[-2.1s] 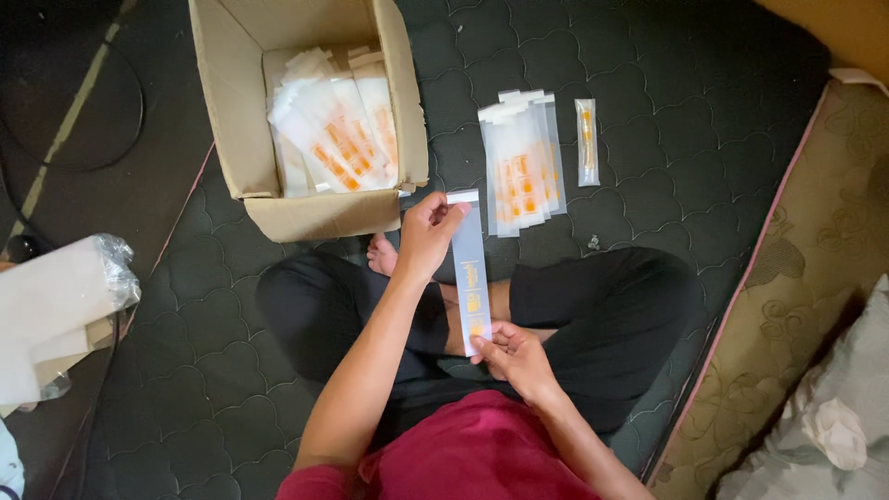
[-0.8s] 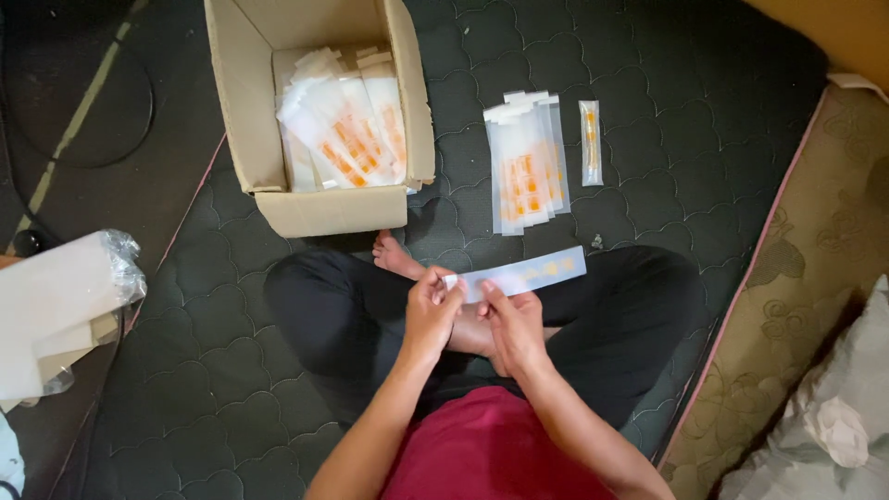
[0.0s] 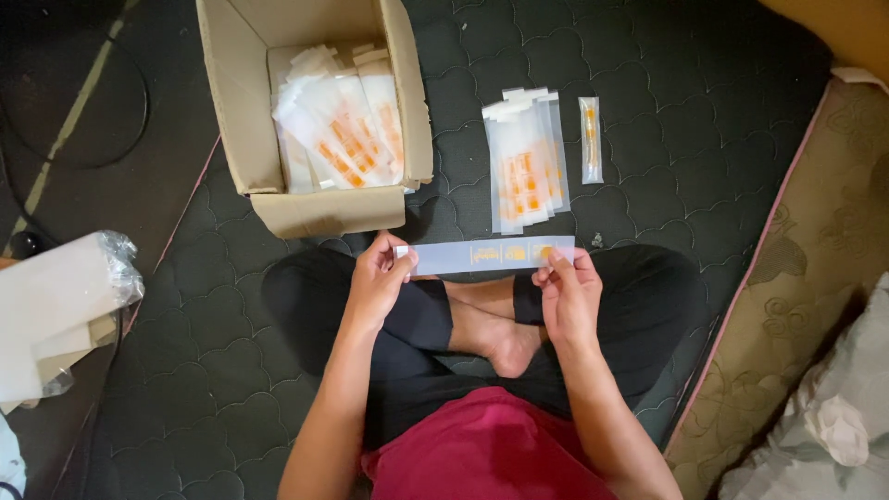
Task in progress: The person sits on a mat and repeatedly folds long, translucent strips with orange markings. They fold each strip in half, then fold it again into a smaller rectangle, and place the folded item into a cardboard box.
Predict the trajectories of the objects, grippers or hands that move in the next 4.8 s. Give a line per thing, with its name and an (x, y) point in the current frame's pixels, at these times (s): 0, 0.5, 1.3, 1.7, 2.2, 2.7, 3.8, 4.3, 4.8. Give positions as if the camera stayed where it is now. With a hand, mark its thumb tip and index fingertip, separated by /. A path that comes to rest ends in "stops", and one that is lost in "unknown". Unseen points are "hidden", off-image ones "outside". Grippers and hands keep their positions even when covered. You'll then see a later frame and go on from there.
translucent strip with orange markings: (485, 256) (480, 254) (512, 257) (511, 264) (483, 268) (484, 256) (480, 272) (495, 268) (484, 245)
left hand: (412, 257)/(411, 254) (412, 255)/(412, 252) (439, 288)/(436, 281) (501, 261)/(496, 243) (465, 203)/(463, 211) (472, 185)/(476, 189) (464, 229)/(464, 230) (460, 248)/(470, 215) (476, 201)/(475, 203)
right hand: (553, 252)/(559, 254) (550, 251)/(556, 254) (567, 238)/(571, 237) (510, 249)/(520, 234) (493, 285)/(499, 263) (494, 323)/(505, 294) (504, 311)/(500, 305) (522, 245)/(502, 241) (495, 257)/(491, 248)

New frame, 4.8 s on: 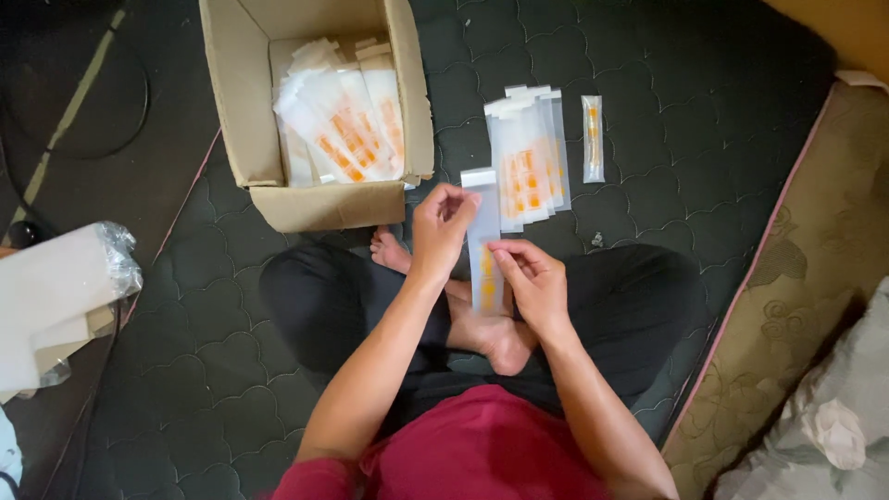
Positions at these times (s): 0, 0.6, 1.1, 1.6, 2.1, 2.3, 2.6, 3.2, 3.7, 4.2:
translucent strip with orange markings: (483, 242) (471, 227) (483, 199) (493, 178) (494, 169) (501, 167) stops
translucent strip with orange markings: hidden hidden hidden hidden hidden hidden hidden (341, 132) (354, 155) (484, 242)
left hand: (476, 197)/(475, 199) (468, 169)/(469, 166) (483, 143)/(484, 142) (492, 129)/(492, 133) (483, 128)/(488, 124) (364, 73)/(367, 71) (315, 170)/(304, 108) (321, 149)/(331, 131) (304, 162)/(294, 153) (434, 250)/(433, 235)
right hand: (494, 254)/(490, 245) (490, 307)/(483, 298) (507, 273)/(500, 263) (512, 237)/(521, 221) (498, 231)/(509, 210) (455, 200)/(457, 180) (335, 165)/(329, 149) (339, 177)/(366, 172) (390, 146)/(406, 124) (459, 249)/(465, 249)

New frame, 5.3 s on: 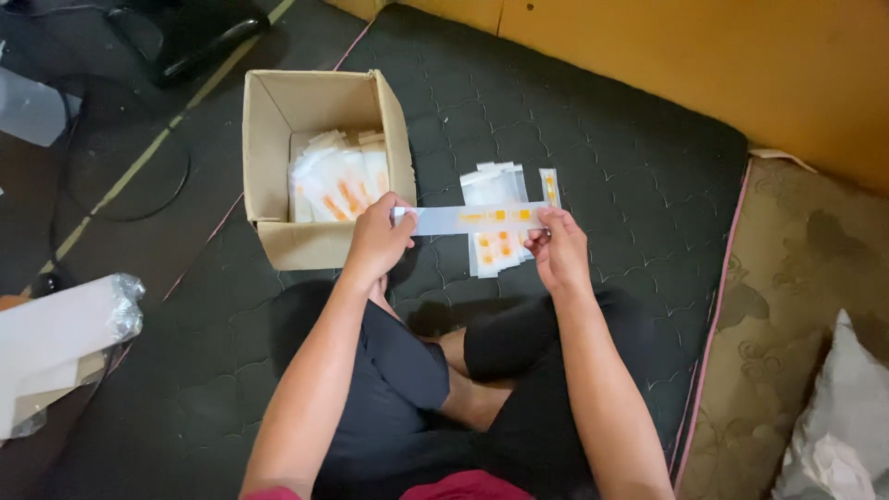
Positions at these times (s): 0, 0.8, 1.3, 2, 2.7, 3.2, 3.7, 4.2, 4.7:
translucent strip with orange markings: (472, 219) (463, 221) (474, 231) (459, 252) (452, 268) (452, 267) (450, 240) (503, 250) (492, 255)
left hand: (412, 221)/(415, 218) (407, 219)/(409, 216) (420, 243)/(419, 241) (453, 213)/(456, 213) (438, 208)/(439, 208) (439, 208)/(440, 208) (399, 207)/(399, 202) (452, 262)/(449, 257) (433, 260)/(433, 263)
right hand: (539, 213)/(543, 212) (527, 221)/(530, 217) (520, 219)/(526, 216) (462, 259)/(468, 242) (452, 300)/(454, 288) (453, 300)/(455, 290) (485, 265)/(490, 262) (484, 249)/(486, 251) (471, 247)/(476, 247)

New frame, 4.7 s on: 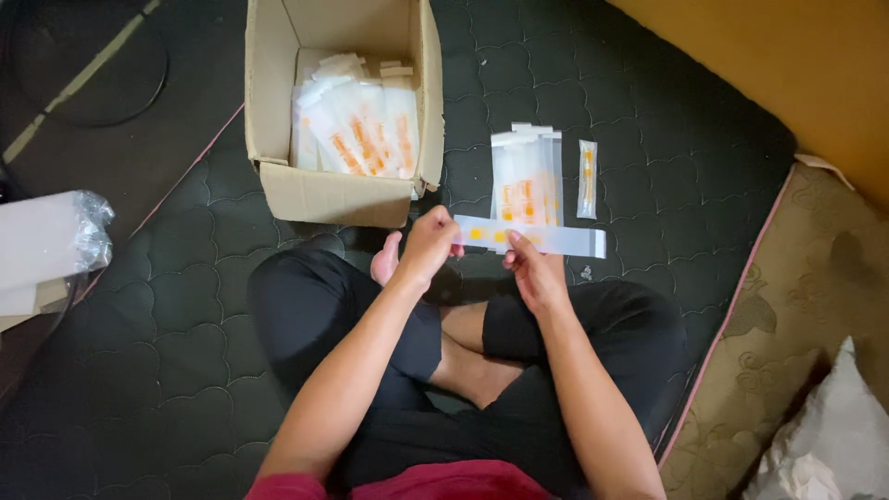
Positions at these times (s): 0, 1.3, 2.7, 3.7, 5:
translucent strip with orange markings: (529, 237) (488, 214) (481, 224) (473, 236) (508, 225)
left hand: (458, 231)/(459, 234) (416, 210)/(416, 213) (471, 161)/(470, 163) (460, 178)/(460, 177) (488, 200)/(489, 201)
right hand: (511, 227)/(514, 227) (540, 218)/(543, 217) (482, 251)/(488, 238) (468, 298)/(464, 283) (535, 213)/(512, 202)

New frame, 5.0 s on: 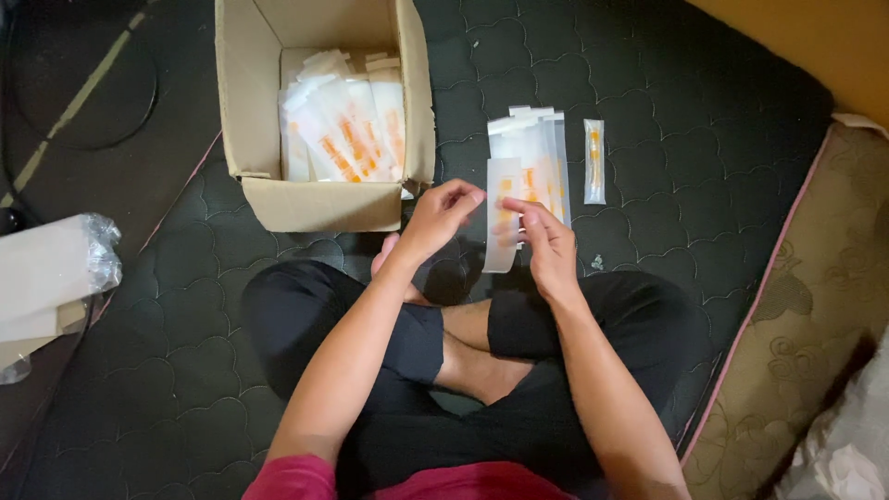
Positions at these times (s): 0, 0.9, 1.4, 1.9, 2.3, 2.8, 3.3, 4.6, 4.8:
translucent strip with orange markings: (501, 225) (474, 227) (472, 233) (472, 234) (481, 230) (521, 246) (499, 243) (500, 233) (519, 245)
left hand: (481, 198)/(483, 199) (459, 182)/(460, 186) (465, 186)/(462, 189) (464, 186)/(463, 190) (431, 208)/(429, 193) (473, 255)/(471, 244) (435, 239)/(439, 248) (430, 239)/(429, 244) (446, 261)/(442, 259)
right hand: (529, 211)/(505, 200) (498, 275)/(478, 271) (496, 300)/(477, 298) (494, 302)/(475, 298) (534, 275)/(557, 266) (473, 238)/(476, 249) (492, 232)/(500, 235) (553, 226)/(556, 225) (566, 228)/(568, 220)

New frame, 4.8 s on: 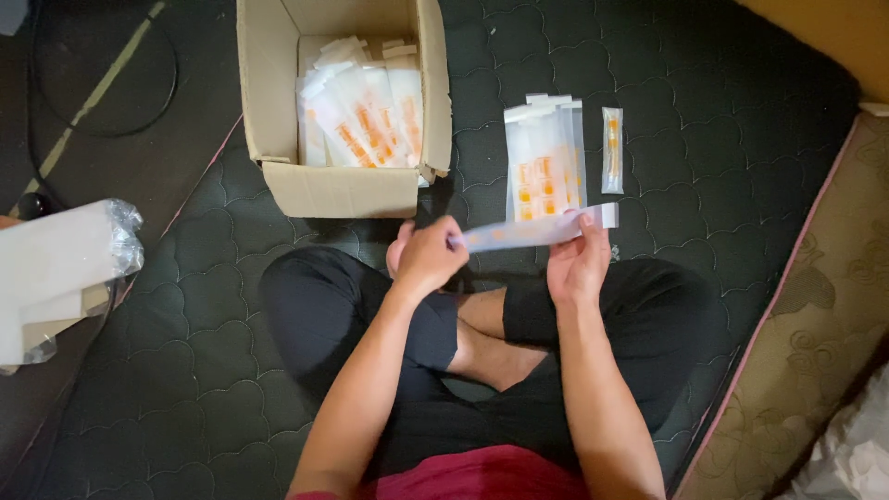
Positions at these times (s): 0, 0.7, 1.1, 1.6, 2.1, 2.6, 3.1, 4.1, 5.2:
translucent strip with orange markings: (535, 232) (491, 247) (492, 233) (487, 241) (485, 241) (484, 233) (532, 249) (482, 236) (504, 244)
left hand: (462, 248)/(457, 246) (480, 203)/(480, 211) (483, 163)/(483, 169) (477, 174)/(476, 178) (476, 176)/(474, 178) (466, 169)/(469, 175) (468, 251)/(464, 243) (417, 234)/(415, 232) (441, 242)/(433, 238)
right hand: (583, 215)/(585, 208) (487, 253)/(501, 229) (482, 281)/(491, 262) (479, 295)/(481, 285) (477, 298)/(478, 288) (487, 293)/(491, 288) (551, 256)/(549, 269) (554, 238)/(560, 238) (569, 240)/(572, 238)

